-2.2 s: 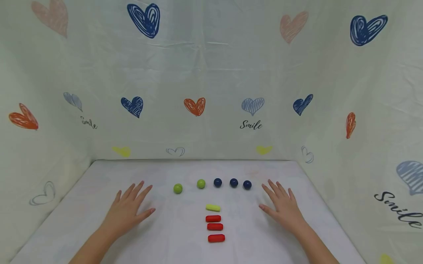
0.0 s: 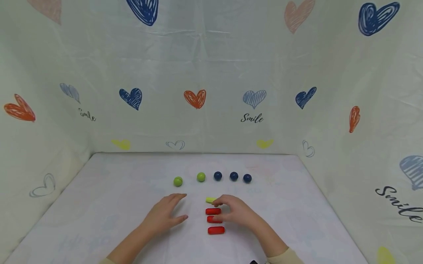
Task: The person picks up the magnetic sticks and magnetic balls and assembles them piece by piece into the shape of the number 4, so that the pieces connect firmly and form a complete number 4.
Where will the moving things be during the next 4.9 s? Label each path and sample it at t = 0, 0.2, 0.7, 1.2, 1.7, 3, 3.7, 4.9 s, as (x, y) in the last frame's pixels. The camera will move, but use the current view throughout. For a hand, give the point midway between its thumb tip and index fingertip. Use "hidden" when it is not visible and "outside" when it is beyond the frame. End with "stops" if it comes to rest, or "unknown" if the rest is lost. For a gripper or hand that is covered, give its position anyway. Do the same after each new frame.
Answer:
red magnetic stick: (216, 230) (216, 230) (216, 230) (216, 230) (215, 231) (211, 211) (201, 199) (186, 198)
left hand: (185, 209) (186, 213) (188, 221) (189, 223) (190, 224) (186, 194) (182, 183) (174, 176)
right hand: (209, 214) (209, 221) (209, 230) (209, 235) (208, 237) (205, 215) (196, 204) (181, 197)

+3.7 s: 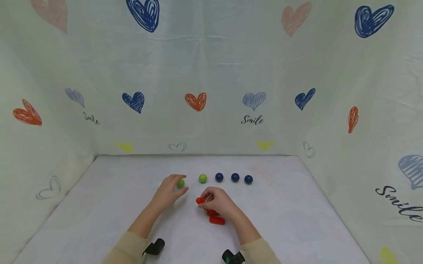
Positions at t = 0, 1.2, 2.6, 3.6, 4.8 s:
red magnetic stick: (202, 200) (188, 199) (181, 196) stops
left hand: (184, 184) (176, 178) (176, 181) stops
right hand: (197, 205) (183, 198) (178, 194) (178, 194) (178, 198)

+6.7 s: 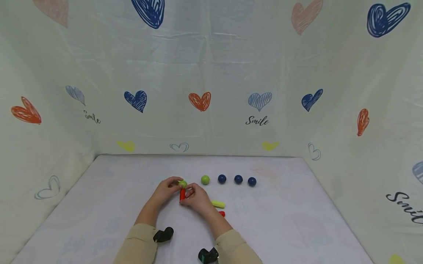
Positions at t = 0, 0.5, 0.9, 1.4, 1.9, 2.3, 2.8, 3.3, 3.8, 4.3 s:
right hand: (179, 198) (180, 197) (180, 197) (183, 194) (196, 185) (205, 181) (212, 178) (214, 178) (216, 178) (217, 180)

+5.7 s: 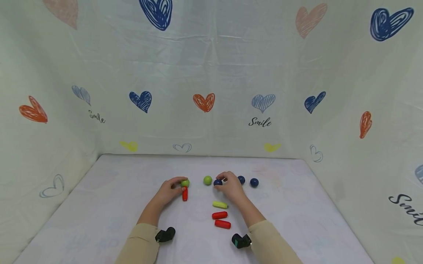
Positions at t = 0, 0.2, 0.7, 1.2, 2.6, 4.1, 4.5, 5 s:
red magnetic stick: (185, 194) (185, 194) (185, 194) (186, 194) (186, 193) (187, 190) (188, 188) (190, 186)
dark blue magnetic ball: (217, 183) (215, 185) (210, 188) (203, 192) (192, 199) (188, 200) (187, 198) (188, 196)
right hand: (213, 185) (210, 187) (206, 189) (199, 194) (187, 202) (184, 202) (184, 200) (185, 199)

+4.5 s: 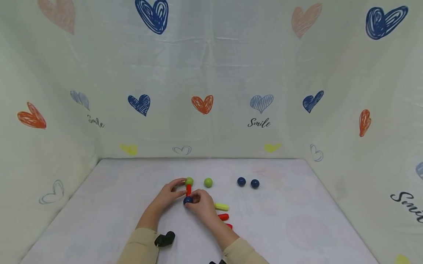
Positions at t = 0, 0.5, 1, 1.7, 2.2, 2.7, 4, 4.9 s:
yellow-green magnetic stick: (221, 207) (221, 207) (221, 207) (221, 207) (221, 207) (221, 207) (220, 205) (211, 198)
left hand: (183, 186) (183, 187) (182, 185) (181, 187) (183, 192) (184, 198) stops
right hand: (184, 203) (185, 201) (189, 199) (202, 194) (211, 197) (214, 206) (213, 208) (204, 201)

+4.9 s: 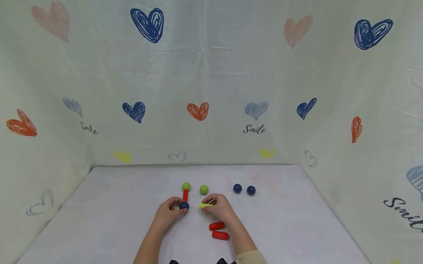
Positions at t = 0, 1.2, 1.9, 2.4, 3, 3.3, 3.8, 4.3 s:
yellow-green magnetic stick: (206, 205) (198, 205) stops
right hand: (200, 209) (191, 207) (191, 209) (191, 210) (190, 210) (192, 207) (202, 198) (214, 191)

